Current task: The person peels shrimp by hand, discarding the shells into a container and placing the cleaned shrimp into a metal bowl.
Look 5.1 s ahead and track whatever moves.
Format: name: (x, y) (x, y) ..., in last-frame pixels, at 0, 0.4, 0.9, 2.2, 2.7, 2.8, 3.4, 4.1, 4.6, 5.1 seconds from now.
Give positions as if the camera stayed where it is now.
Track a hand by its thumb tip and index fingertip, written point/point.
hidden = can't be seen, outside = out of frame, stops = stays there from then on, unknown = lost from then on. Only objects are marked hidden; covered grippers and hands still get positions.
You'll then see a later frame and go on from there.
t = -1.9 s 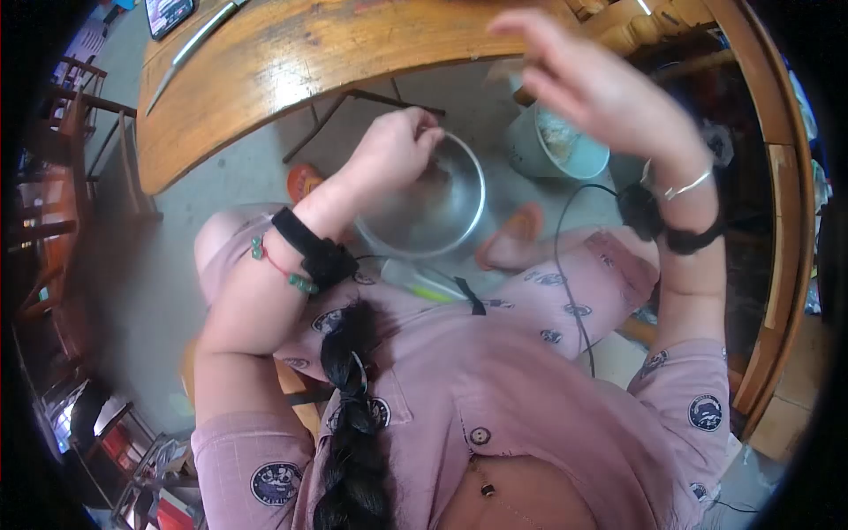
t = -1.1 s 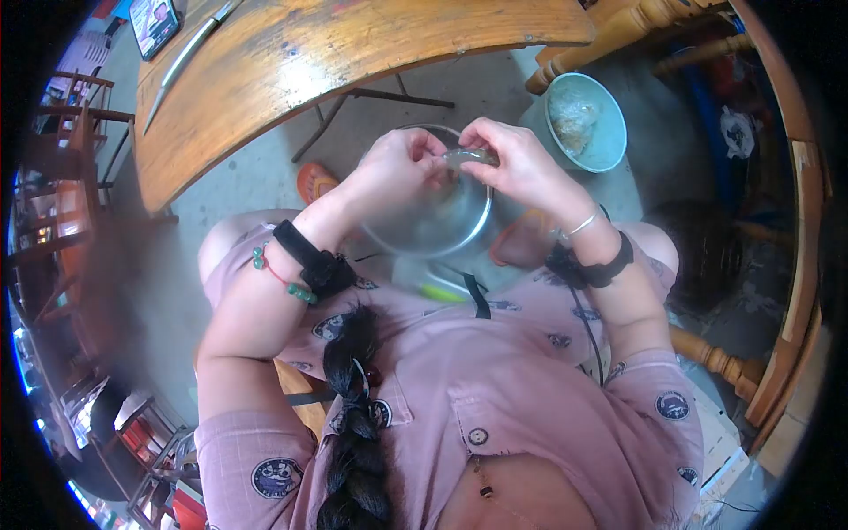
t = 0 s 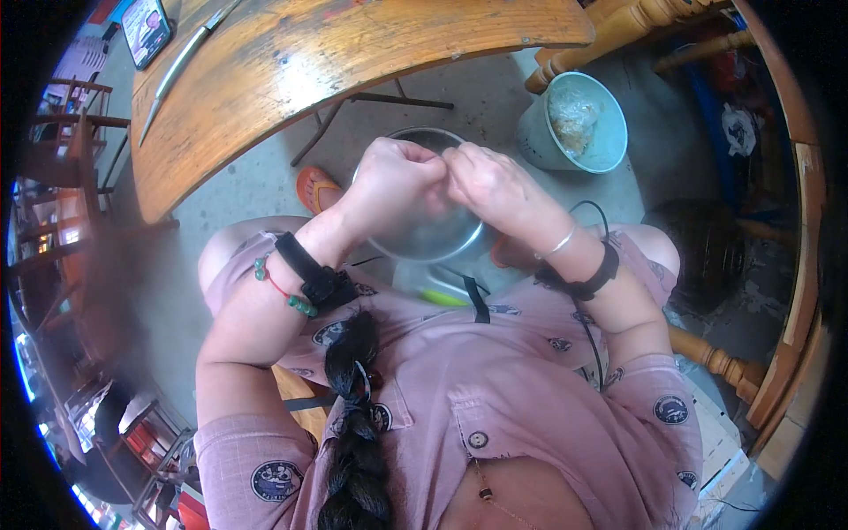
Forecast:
raw grey shrimp: (445, 164) (446, 161) (454, 160) (455, 157) (465, 150) (465, 153) (459, 157) (430, 129) (443, 139) (450, 151)
left hand: (440, 165)/(442, 174) (443, 162)/(441, 168) (453, 164)/(446, 146) (450, 154)/(453, 150) (451, 149)/(461, 148) (450, 147)/(459, 148) (437, 158)/(456, 149) (426, 129)/(436, 132) (431, 132)/(439, 135) (439, 143)/(450, 161)
right hand: (450, 182)/(458, 169) (451, 177)/(465, 168) (462, 165)/(472, 182) (461, 169)/(478, 163) (488, 137)/(500, 168) (485, 137)/(498, 167) (466, 146)/(475, 169) (549, 87)/(561, 101) (451, 149)/(439, 137) (452, 154)/(438, 136)

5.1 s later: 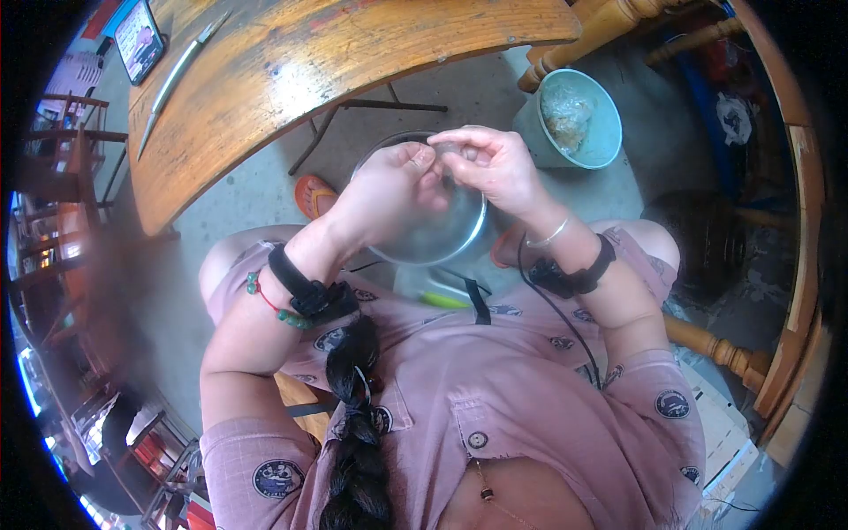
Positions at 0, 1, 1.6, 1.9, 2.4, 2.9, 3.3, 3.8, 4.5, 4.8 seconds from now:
raw grey shrimp: (443, 154) (448, 157) (454, 165) (460, 187) (449, 174) (438, 171) stops
left hand: (431, 146)/(443, 164) (438, 152)/(452, 161) (445, 155)/(456, 171) (453, 176)/(456, 197) (439, 176)/(438, 195) (435, 172)/(441, 189) (437, 180)/(433, 200) (438, 174)/(441, 191) (440, 179)/(442, 194) (439, 182)/(434, 192)
right hand: (445, 156)/(430, 140) (455, 158)/(435, 145) (466, 156)/(450, 149) (469, 175)/(458, 168) (470, 142)/(458, 139) (453, 180)/(446, 160) (448, 188)/(453, 177) (450, 181)/(440, 164) stops

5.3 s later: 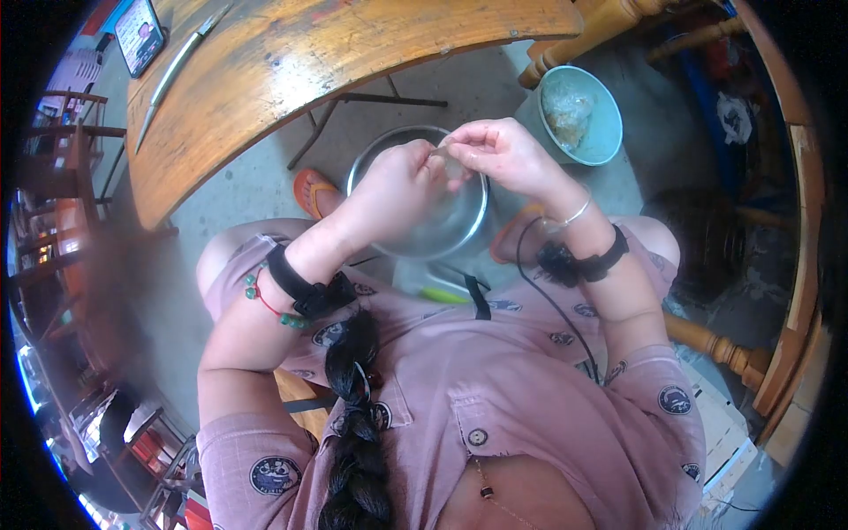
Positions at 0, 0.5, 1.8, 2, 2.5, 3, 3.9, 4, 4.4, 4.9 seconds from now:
raw grey shrimp: (447, 159) (445, 158) (462, 152) (454, 146) (429, 132) (433, 143) (429, 165) (428, 165) (432, 165) (439, 165)
left hand: (441, 157)/(439, 171) (438, 163)/(439, 178) (423, 161)/(440, 142) (421, 157)/(435, 133) (413, 138)/(416, 150) (421, 148)/(427, 162) (434, 170)/(429, 188) (434, 170)/(430, 190) (434, 167)/(432, 186) (436, 173)/(433, 181)
right hand: (452, 149)/(439, 149) (460, 161)/(442, 147) (458, 147)/(445, 159) (451, 155)/(441, 169) (542, 86)/(543, 84) (585, 106)/(581, 88) (441, 182)/(436, 156) (440, 182)/(436, 157) (442, 177)/(439, 158) (446, 163)/(441, 148)

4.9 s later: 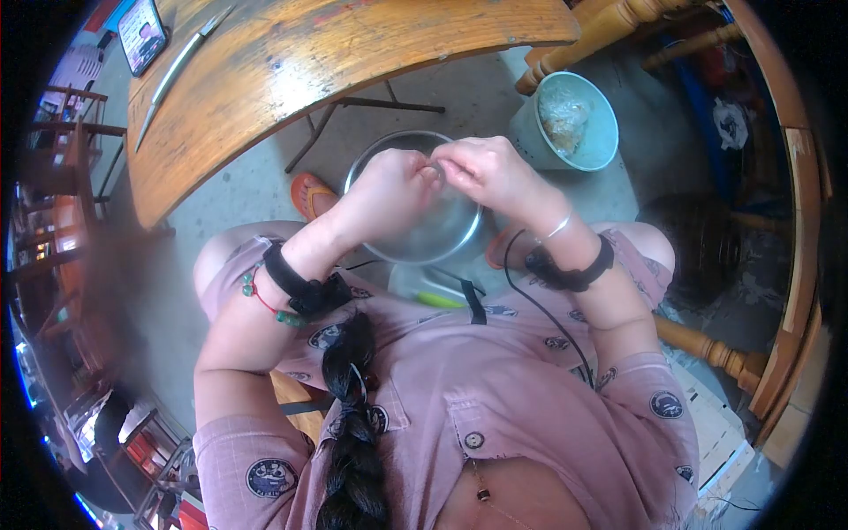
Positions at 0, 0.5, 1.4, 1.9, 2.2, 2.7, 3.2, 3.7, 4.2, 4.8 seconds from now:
raw grey shrimp: (436, 170) (453, 162) (434, 140) (450, 151) (443, 158) (419, 43) outside hidden hidden hidden
raw grey shrimp: hidden hidden hidden hidden hidden hidden hidden hidden outside (442, 157)
left hand: (433, 178)/(430, 186) (426, 168)/(436, 150) (422, 140)/(434, 158) (436, 149)/(446, 171) (436, 155)/(441, 177) (419, 173)/(405, 165) (427, 176)/(419, 166) (426, 177)/(423, 166) (422, 133)/(415, 131) (431, 152)/(427, 158)
right hand: (443, 168)/(439, 153) (461, 146)/(443, 147) (546, 91)/(552, 95) (513, 106)/(507, 84) (446, 160)/(437, 156) (436, 201)/(430, 170) outside outside outside (447, 173)/(446, 150)

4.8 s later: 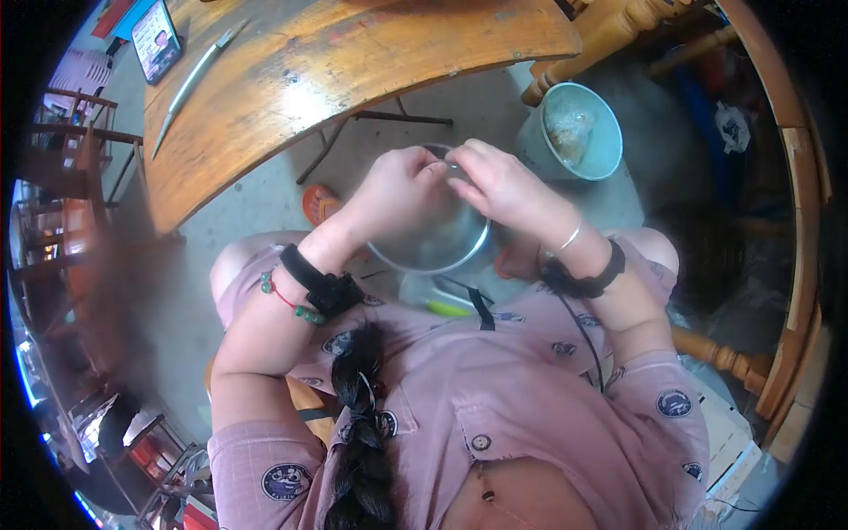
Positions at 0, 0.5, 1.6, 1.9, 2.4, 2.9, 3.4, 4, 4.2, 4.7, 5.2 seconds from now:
raw grey shrimp: (452, 168) (445, 177) (458, 173) (477, 186) (441, 176) (439, 178) (438, 180) (445, 183) stops
left hand: (441, 164)/(438, 170) (438, 167)/(441, 174) (448, 176)/(446, 154) (456, 192)/(467, 179) (433, 170)/(432, 167) (431, 175)/(430, 172) (436, 183)/(438, 179) (441, 180)/(443, 177) (443, 176)/(445, 174) stops
right hand: (457, 184)/(456, 162) (456, 186)/(457, 174) (460, 172)/(466, 197) (469, 175)/(482, 196) (489, 156)/(495, 162) (516, 121)/(516, 105) (456, 192)/(446, 173) (458, 184)/(448, 165) (455, 185)/(447, 168) (458, 178)/(459, 174) (464, 183)/(444, 160)

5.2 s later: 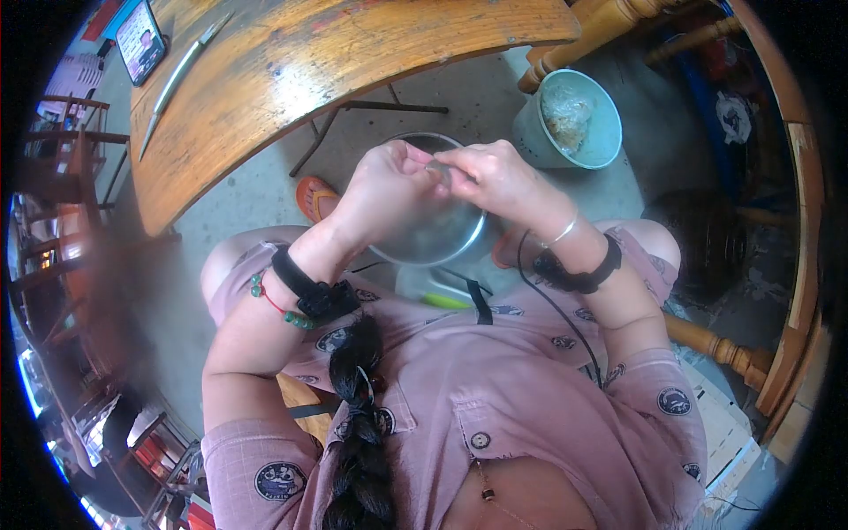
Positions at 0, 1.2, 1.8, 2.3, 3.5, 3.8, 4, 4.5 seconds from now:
raw grey shrimp: (439, 171) (450, 170) (438, 171) (443, 177) (447, 170) (454, 175) (458, 168) (444, 161)
right hand: (457, 174)/(437, 151) (463, 167)/(445, 155) (453, 178)/(448, 168) (458, 173)/(453, 168) (460, 166)/(454, 158) (461, 171)/(455, 164) (465, 156)/(454, 160) (459, 156)/(444, 155)

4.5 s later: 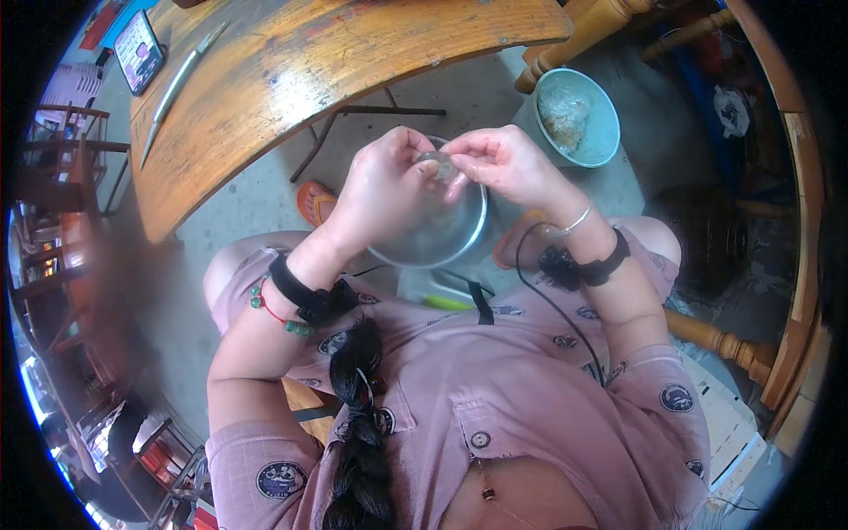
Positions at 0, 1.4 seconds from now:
left hand: (429, 160)/(428, 153) (433, 151)/(431, 135)
right hand: (454, 158)/(440, 157) (463, 136)/(445, 139)

